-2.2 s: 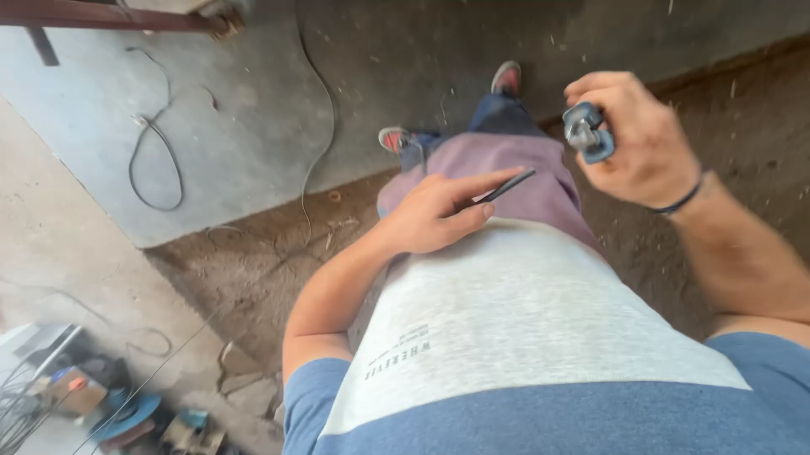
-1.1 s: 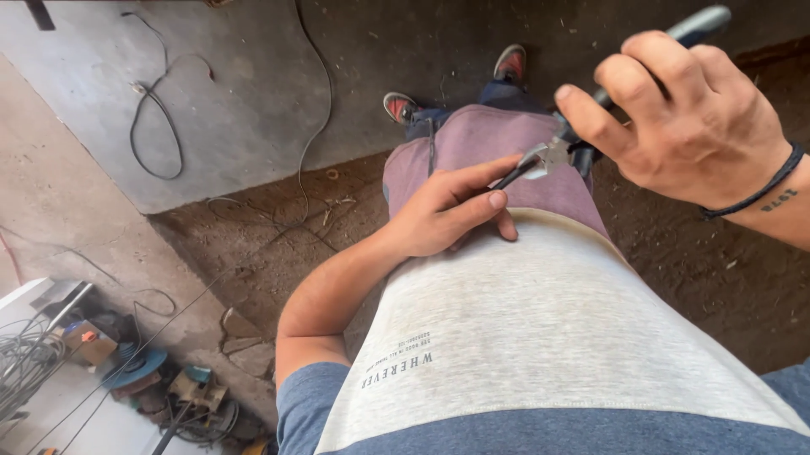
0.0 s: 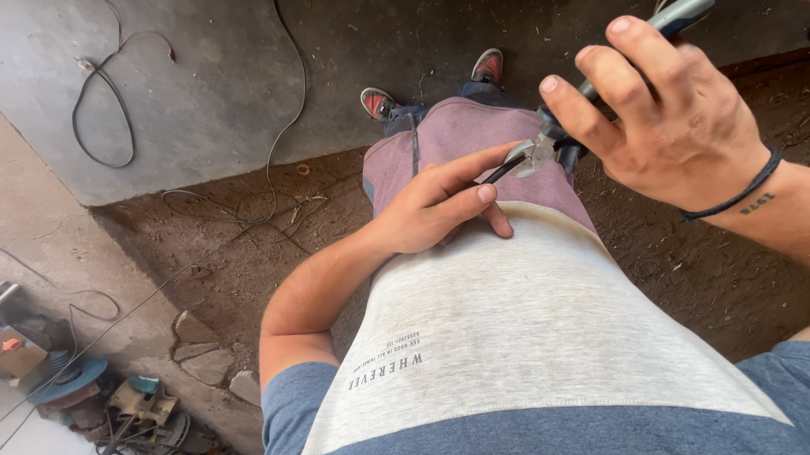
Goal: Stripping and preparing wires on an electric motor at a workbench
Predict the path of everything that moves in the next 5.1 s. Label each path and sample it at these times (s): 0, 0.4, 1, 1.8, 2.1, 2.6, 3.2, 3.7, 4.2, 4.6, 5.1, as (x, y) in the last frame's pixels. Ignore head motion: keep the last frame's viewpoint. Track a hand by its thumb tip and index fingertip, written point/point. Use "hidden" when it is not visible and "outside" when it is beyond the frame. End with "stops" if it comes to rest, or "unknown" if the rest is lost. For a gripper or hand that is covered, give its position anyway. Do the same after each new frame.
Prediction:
blue-grey handled cutting pliers: (559, 131) (561, 133) (560, 126) (566, 122) (567, 124) (626, 55) (566, 128) (549, 132) (558, 131) (582, 126) (551, 137)
black electrical cable with red and blue wires: (499, 173) (497, 174) (493, 171) (497, 165) (497, 166) (493, 156) (507, 162) (497, 165) (498, 166) (503, 159) (502, 166)
left hand: (492, 190)/(523, 148) (487, 192)/(518, 150) (482, 192)/(510, 145) (487, 182)/(521, 140) (487, 182)/(523, 142) (487, 175)/(519, 152) (503, 180)/(532, 154) (494, 181)/(524, 154) (499, 179)/(526, 157) (498, 178)/(523, 169) (503, 181)/(521, 182)
right hand: (578, 91)/(551, 77) (580, 91)/(549, 77) (589, 74)/(556, 59) (570, 78)/(563, 72) (590, 72)/(581, 85) (613, 86)/(602, 61) (582, 89)/(559, 78) (568, 94)/(537, 82) (576, 87)/(580, 107) (589, 106)/(582, 83) (558, 102)/(540, 91)

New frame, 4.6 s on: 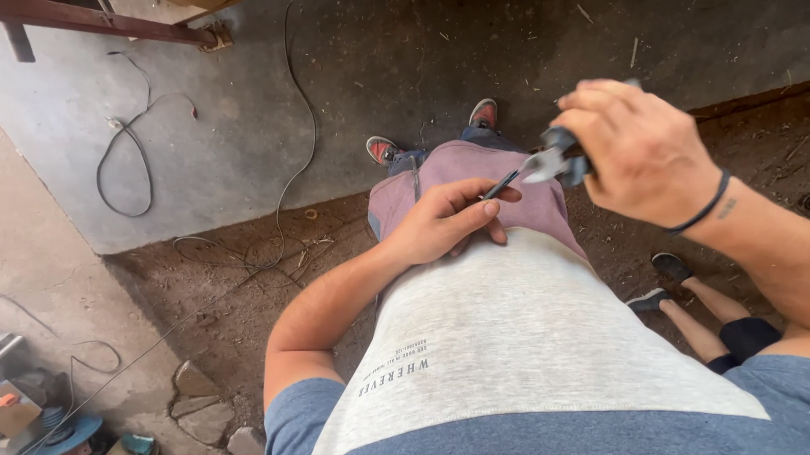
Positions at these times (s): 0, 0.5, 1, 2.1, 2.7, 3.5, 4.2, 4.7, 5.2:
blue-grey handled cutting pliers: (566, 155) (538, 164) (538, 171) (539, 173) (571, 208) (587, 144) (624, 127) (624, 128) (570, 123)
black electrical cable with red and blue wires: (499, 187) (498, 194) (500, 199) (494, 205) (516, 218) (542, 140) (580, 130) (573, 128) (477, 148)
left hand: (495, 204)/(517, 196) (500, 206)/(517, 208) (505, 208)/(511, 224) (500, 214)/(505, 229) (504, 226)/(502, 229) (533, 154)/(531, 162) (583, 131)/(577, 153) (557, 123)/(544, 158) (503, 147)/(496, 159)
right hand: (570, 139)/(562, 120) (541, 135)/(525, 126) (544, 134)/(522, 129) (551, 132)/(540, 139) (585, 220)/(567, 219) (547, 153)/(550, 141) (588, 132)/(588, 133) (595, 132)/(598, 129) (546, 131)/(553, 135)

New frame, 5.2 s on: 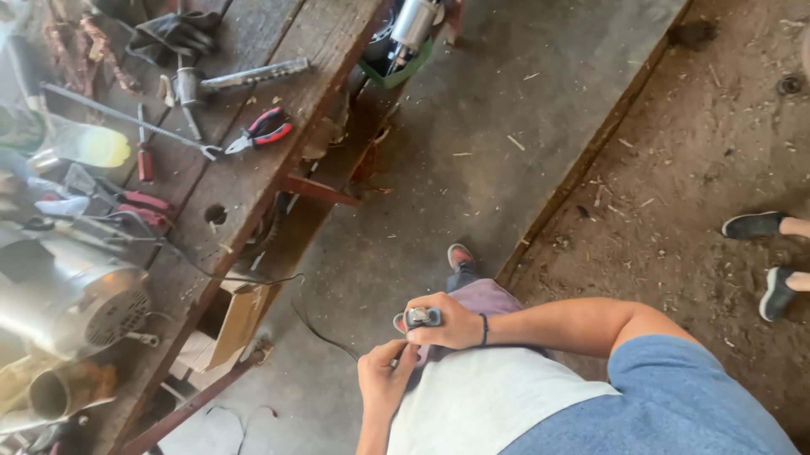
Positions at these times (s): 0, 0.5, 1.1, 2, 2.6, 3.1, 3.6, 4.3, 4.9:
blue-grey handled cutting pliers: (423, 317) (404, 330) (407, 321) (363, 386) (370, 384) (366, 388) (373, 388) (391, 385) (416, 365)
black electrical cable with red and blue wires: (396, 361) (389, 363) (385, 373) (409, 384) (410, 387) (408, 388) (408, 394) (405, 401) (409, 392)
left hand: (412, 348)/(416, 356) (404, 362)/(396, 371) (387, 389)/(395, 373) (410, 395)/(423, 374) (410, 397)/(427, 377) (409, 397)/(425, 389) (408, 403)/(428, 394) (405, 410)/(428, 397) (409, 408)/(423, 389)
right hand: (411, 335)/(420, 331) (389, 340)/(391, 339) (435, 345)/(421, 326) (400, 337)/(376, 340) (402, 335)/(387, 336) (396, 337)/(387, 337) (410, 342)/(388, 336) (414, 330)/(429, 340) (435, 362)/(427, 350)

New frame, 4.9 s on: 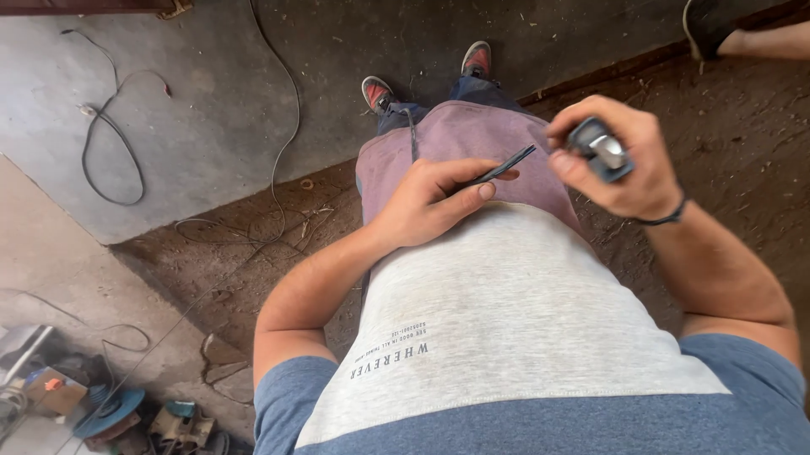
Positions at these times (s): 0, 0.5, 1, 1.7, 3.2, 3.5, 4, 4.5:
blue-grey handled cutting pliers: (600, 148) (550, 178) (505, 177) outside outside hidden hidden hidden
black electrical cable with red and blue wires: (499, 171) (502, 165) (455, 170) outside outside outside outside outside
left hand: (492, 188)/(514, 177) (491, 174)/(494, 173) (447, 156)/(456, 170) outside/(416, 1) outside outside outside outside
right hand: (553, 155)/(552, 134) (502, 169)/(506, 159) (461, 169)/(466, 158) outside outside outside outside outside

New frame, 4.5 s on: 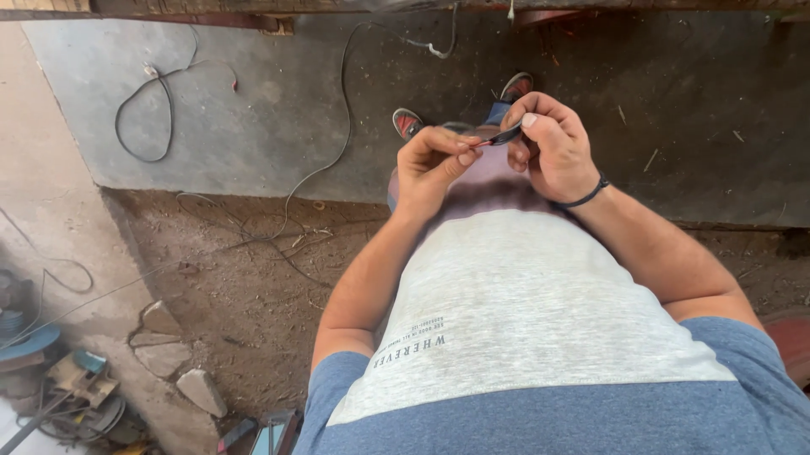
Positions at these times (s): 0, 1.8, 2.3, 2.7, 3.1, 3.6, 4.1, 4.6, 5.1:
blue-grey handled cutting pliers: hidden outside (560, 129) (549, 172) (610, 137) (540, 174) (534, 182) (533, 176) (560, 181)
black electrical cable with red and blue wires: (501, 138) (503, 152) (515, 144) (514, 149) (515, 157) (517, 183) (507, 199) (510, 198) (510, 182)
left hand: (475, 157)/(468, 152) (511, 170)/(518, 158) (523, 157)/(529, 138) (520, 164)/(525, 148) (518, 171)/(519, 158) (525, 197)/(516, 190) (522, 215)/(510, 206) (524, 211)/(514, 203) (508, 182)/(517, 177)
right hand: (523, 119)/(512, 121) (673, 35)/(616, 26) (548, 177)/(551, 119) (549, 213)/(531, 161) (581, 181)/(563, 150) (538, 188)/(522, 148) (549, 183)/(525, 155) (522, 168)/(525, 165) (514, 192)/(523, 177)

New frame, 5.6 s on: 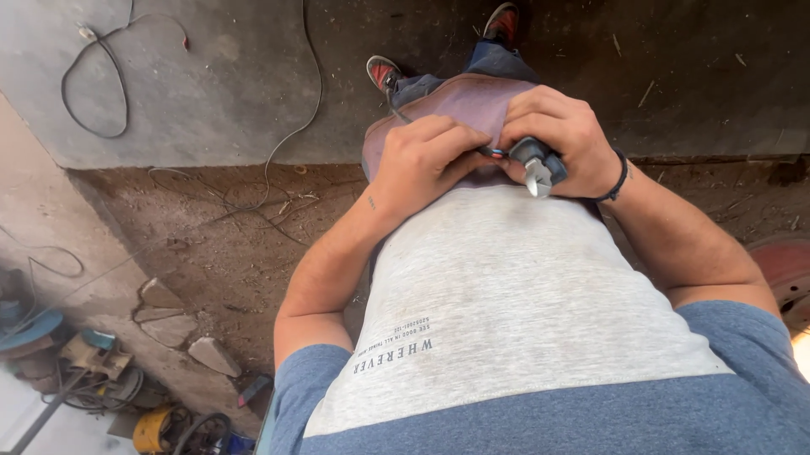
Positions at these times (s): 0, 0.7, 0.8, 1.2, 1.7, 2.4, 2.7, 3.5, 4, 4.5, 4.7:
blue-grey handled cutting pliers: (538, 163) (562, 129) (545, 135) (521, 160) (523, 146) (565, 139) (526, 108) (513, 106) (510, 116) (497, 116) (501, 110)
black electrical cable with red and blue wires: (491, 152) (493, 169) (497, 177) (491, 180) (482, 170) (495, 145) (504, 157) (461, 119) (473, 122) (459, 118) (462, 113)
left hand: (492, 156)/(484, 141) (504, 186)/(498, 170) (506, 194)/(501, 177) (505, 201)/(495, 182) (508, 195)/(486, 180) (498, 162)/(495, 153) (509, 188)/(502, 172) (467, 139)/(478, 121) (479, 146)/(482, 145) (476, 138)/(475, 135) (479, 136)/(478, 134)
right hand: (495, 160)/(500, 145) (528, 132)/(523, 121) (532, 131)/(520, 112) (509, 155)/(496, 131) (503, 124)/(509, 121) (510, 147)/(522, 139) (481, 126)/(491, 121) (521, 114)/(507, 65) (502, 110)/(507, 64) (519, 106)/(506, 79) (516, 100)/(510, 84)

